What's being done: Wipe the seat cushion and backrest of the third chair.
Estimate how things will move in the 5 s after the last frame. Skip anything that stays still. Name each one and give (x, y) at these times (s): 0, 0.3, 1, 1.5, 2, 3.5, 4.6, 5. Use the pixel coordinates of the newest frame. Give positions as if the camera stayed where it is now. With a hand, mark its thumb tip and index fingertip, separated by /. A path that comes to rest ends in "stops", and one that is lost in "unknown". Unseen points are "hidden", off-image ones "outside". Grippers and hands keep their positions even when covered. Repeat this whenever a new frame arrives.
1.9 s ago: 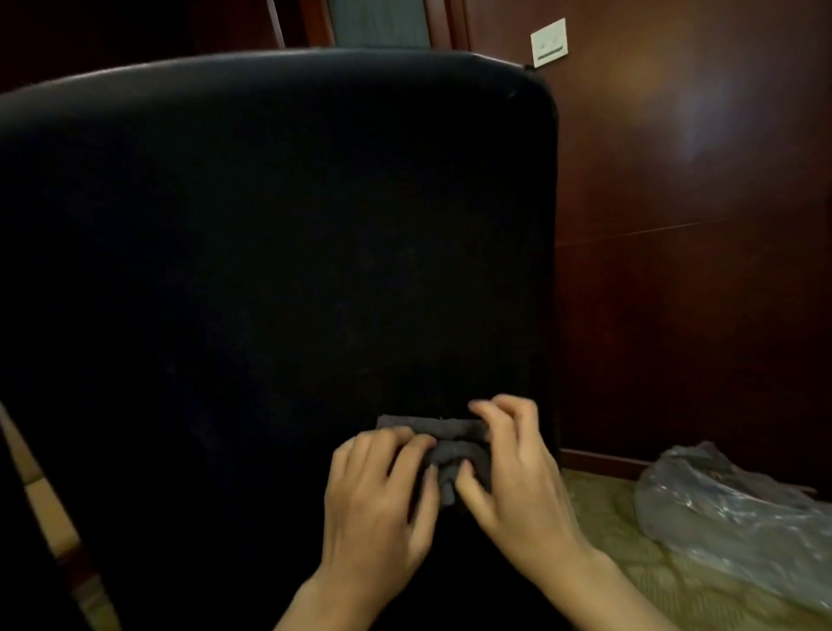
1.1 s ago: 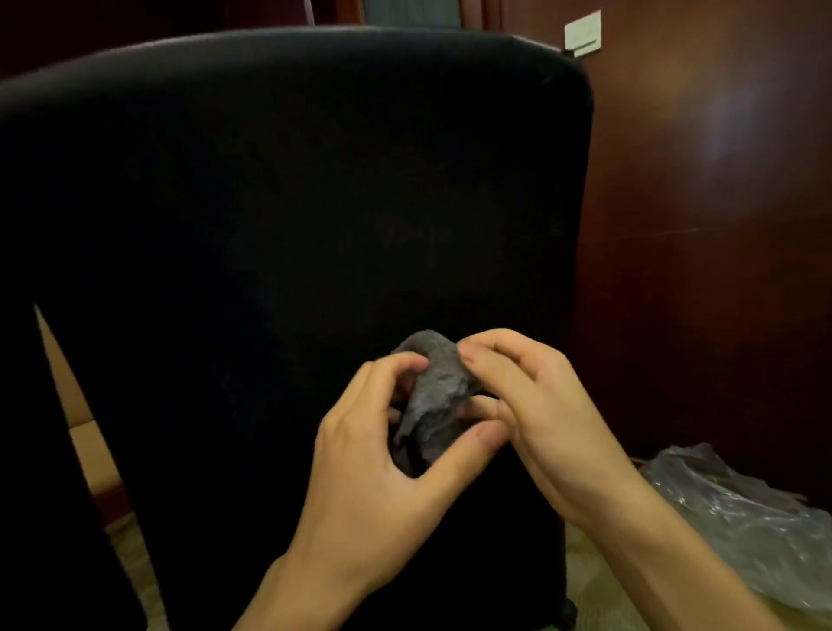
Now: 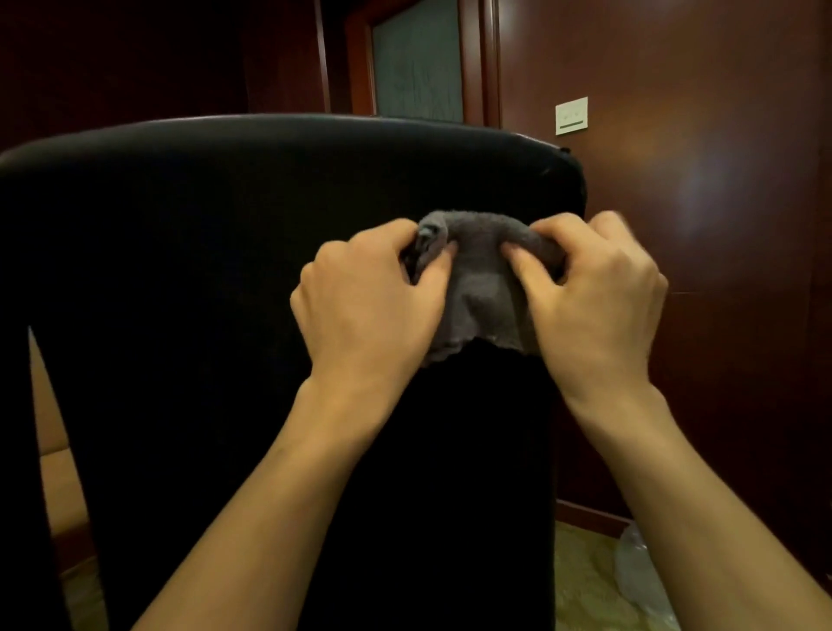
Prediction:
gray cleaning cloth: (478, 280) (468, 248) (460, 239) (442, 316) (424, 415) (245, 374) (482, 556) (512, 560)
black swivel chair with chalk marks: (312, 390) (312, 390) (312, 390) (312, 390) (312, 390) (346, 340) (370, 431) (376, 441)
left hand: (450, 226)/(423, 266) (425, 202)/(400, 190) (425, 263)/(410, 208) (394, 311)/(409, 286) (391, 414)/(393, 396) (213, 399)/(212, 375) (453, 555)/(461, 531) (483, 565)/(488, 543)
right hand: (517, 239)/(531, 234) (510, 223)/(542, 187) (486, 252)/(500, 216) (476, 315)/(483, 298) (448, 412)/(453, 407) (280, 368)/(280, 376) (498, 564)/(504, 553) (536, 569)/(539, 554)

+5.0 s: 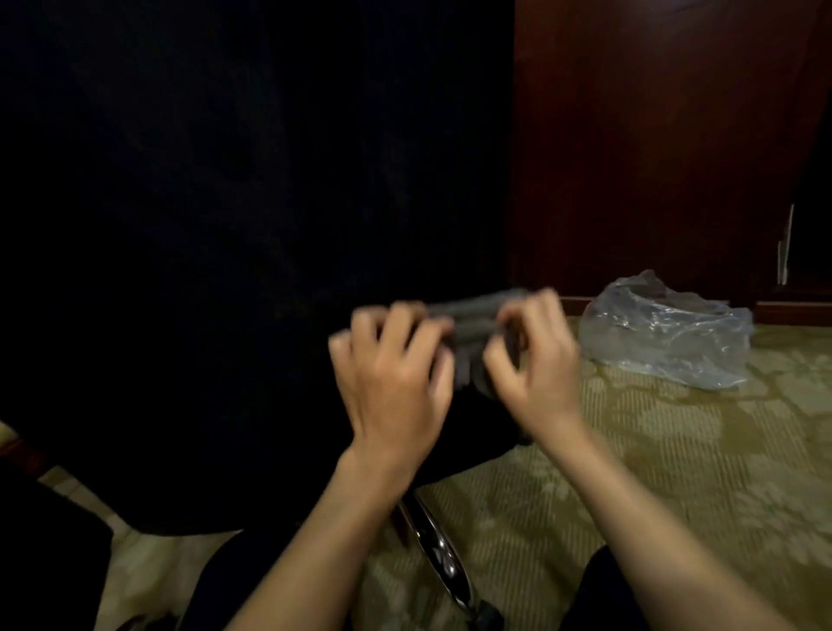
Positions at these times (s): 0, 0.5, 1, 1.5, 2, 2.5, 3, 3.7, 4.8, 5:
gray cleaning cloth: (471, 332) (519, 414) (478, 467) (348, 549) (200, 608) (258, 557) (258, 503) (294, 482) (228, 515) (303, 474)
black swivel chair with chalk marks: (279, 234) (304, 262) (301, 313) (320, 369) (273, 391) (246, 386) (249, 378) (240, 381) (247, 386) (237, 385)
left hand: (439, 342)/(441, 320) (502, 438)/(504, 412) (454, 485)/(453, 465) (317, 574)/(316, 552) (205, 611)/(153, 605) (226, 561)/(211, 563) (238, 511)/(215, 517) (268, 490)/(250, 490) (202, 529)/(191, 521) (281, 487)/(270, 487)
right hand: (497, 334)/(500, 321) (535, 401)/(533, 393) (499, 455)/(500, 445) (370, 564)/(374, 522) (219, 586)/(231, 560) (278, 546)/(288, 525) (286, 498)/(285, 500) (320, 482)/(321, 480) (254, 521)/(252, 516) (325, 478)/(328, 474)

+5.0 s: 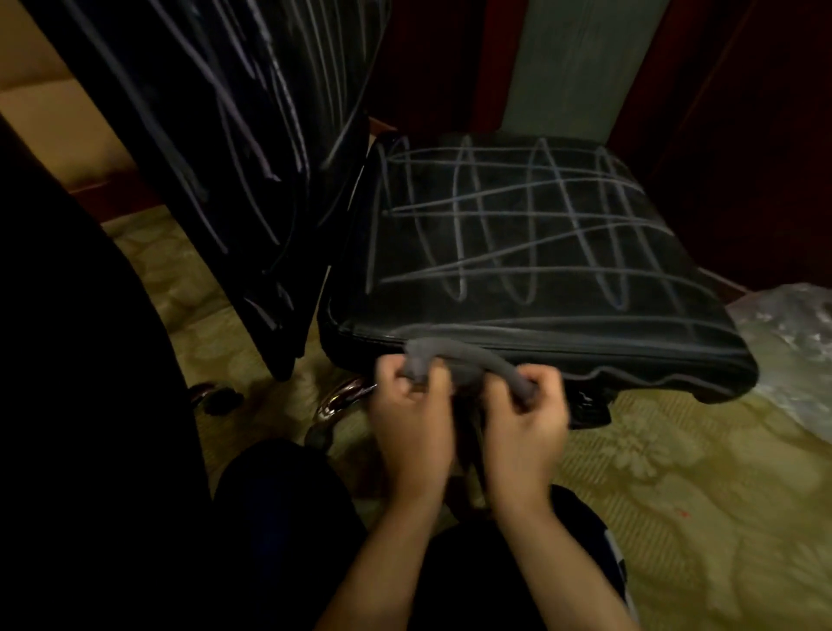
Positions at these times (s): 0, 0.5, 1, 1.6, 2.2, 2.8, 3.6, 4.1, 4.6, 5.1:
gray cleaning cloth: (465, 364) (407, 349) (460, 346) (520, 366) (648, 424) (700, 430) (608, 387) (557, 396) (488, 387) (513, 375)
black swivel chair with chalk marks: (449, 234) (444, 227) (449, 223) (453, 222) (472, 233) (486, 226) (518, 218) (517, 219) (505, 225) (495, 222)
left hand: (432, 364)/(424, 360) (375, 343)/(369, 342) (429, 342)/(420, 341) (499, 355)/(480, 354) (627, 413)/(599, 413) (706, 402)/(670, 393) (614, 370)/(591, 357) (552, 372)/(534, 363) (466, 386)/(455, 389) (490, 377)/(474, 379)
right hand: (488, 379)/(500, 379) (433, 366)/(448, 364) (481, 362)/(498, 360) (535, 389)/(555, 389) (677, 439)/(692, 438) (718, 411)/(713, 403) (623, 389)/(626, 398) (576, 396)/(590, 399) (514, 389)/(524, 383) (538, 377)/(553, 375)

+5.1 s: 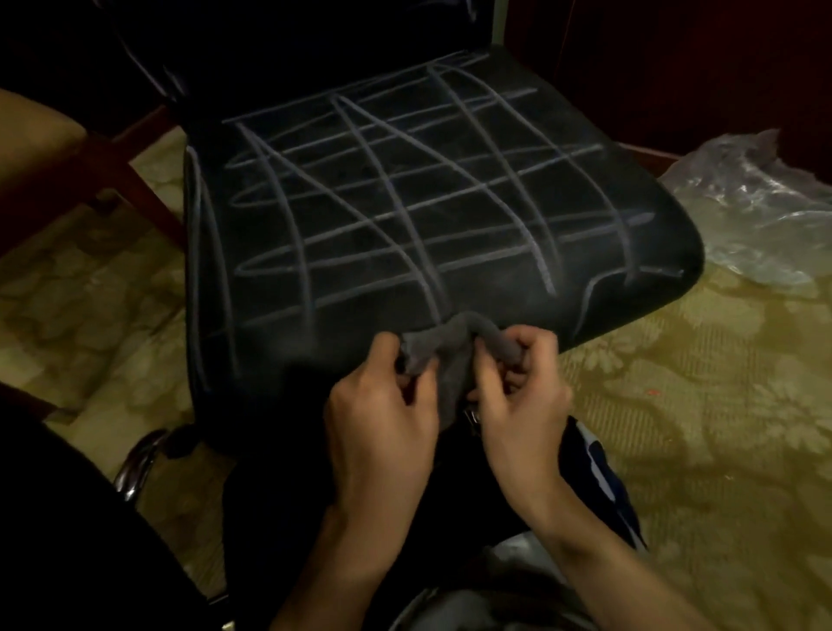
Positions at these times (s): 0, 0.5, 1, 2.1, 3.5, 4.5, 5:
gray cleaning cloth: (455, 354) (549, 322) (640, 300) (630, 307) (300, 385) (311, 390) (351, 407)
black swivel chair with chalk marks: (383, 182) (389, 185) (397, 192) (440, 162) (392, 173) (330, 179) (321, 184)
left hand: (432, 363)/(413, 374) (527, 325)/(511, 321) (611, 297)/(590, 288) (619, 311)/(594, 319) (274, 393)/(270, 417) (274, 366)/(279, 390) (318, 375)/(321, 400)
right hand: (483, 347)/(498, 341) (573, 318)/(589, 316) (666, 289)/(683, 289) (658, 289)/(676, 286) (323, 344)/(327, 328) (310, 348)/(334, 333) (353, 375)/(385, 355)

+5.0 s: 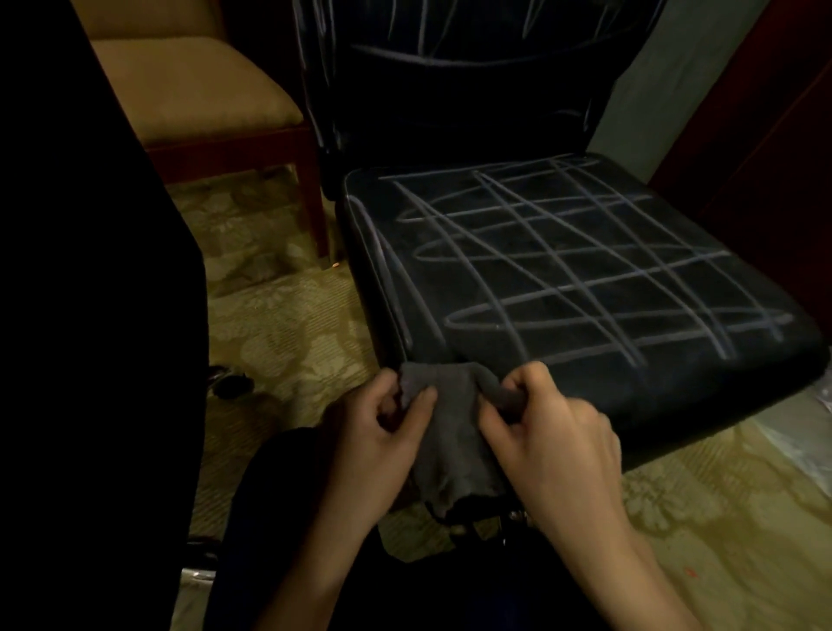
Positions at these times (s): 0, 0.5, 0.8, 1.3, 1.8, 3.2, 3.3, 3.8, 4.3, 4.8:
gray cleaning cloth: (452, 423) (448, 396) (487, 387) (476, 366) (500, 380) (615, 330) (622, 326) (669, 319) (629, 372) (719, 326)
black swivel chair with chalk marks: (520, 234) (524, 241) (519, 238) (522, 232) (536, 242) (534, 236) (529, 233) (521, 233) (561, 233) (589, 216)
left hand: (437, 382)/(422, 404) (425, 370)/(403, 382) (470, 383)/(463, 374) (468, 443)/(466, 400) (471, 417)/(487, 408) (595, 343)/(598, 337) (612, 328)/(614, 324) (650, 313)/(645, 312) (630, 374)/(632, 363) (712, 334)/(701, 346)
right hand: (470, 396)/(505, 393) (478, 362)/(501, 362) (506, 346)/(537, 335) (499, 419)/(501, 390) (517, 429)/(521, 426) (615, 378)/(622, 370) (616, 379)/(627, 368) (669, 352)/(673, 350) (640, 412)/(638, 395) (732, 365)/(718, 351)

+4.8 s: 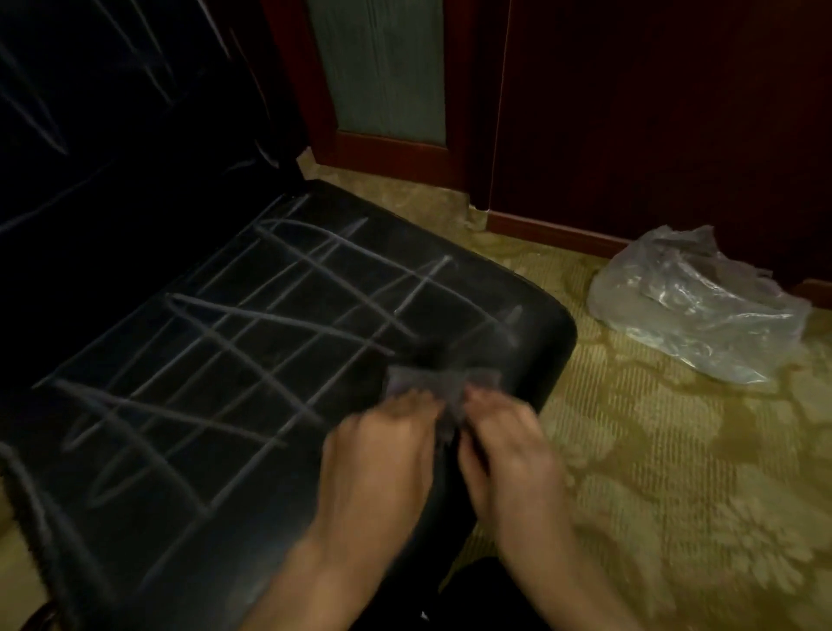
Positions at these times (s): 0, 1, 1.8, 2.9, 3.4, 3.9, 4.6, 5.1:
gray cleaning cloth: (446, 389) (490, 254) (429, 248) (381, 338) (318, 416) (182, 571) (82, 592) (36, 493)
black swivel chair with chalk marks: (241, 351) (266, 299) (261, 292) (248, 316) (238, 326) (212, 339) (167, 362) (176, 347)
left hand: (425, 424)/(436, 422) (485, 257)/(493, 251) (420, 266)/(424, 260) (379, 369)/(383, 372) (327, 459)/(324, 441) (209, 629)/(194, 602) outside/(82, 619) (18, 526)/(31, 500)
right hand: (468, 432)/(465, 404) (515, 284)/(509, 272) (456, 257)/(449, 260) (407, 343)/(397, 338) (353, 415)/(337, 404) (260, 555)/(217, 544) (149, 582)/(125, 565) (110, 484)/(87, 478)

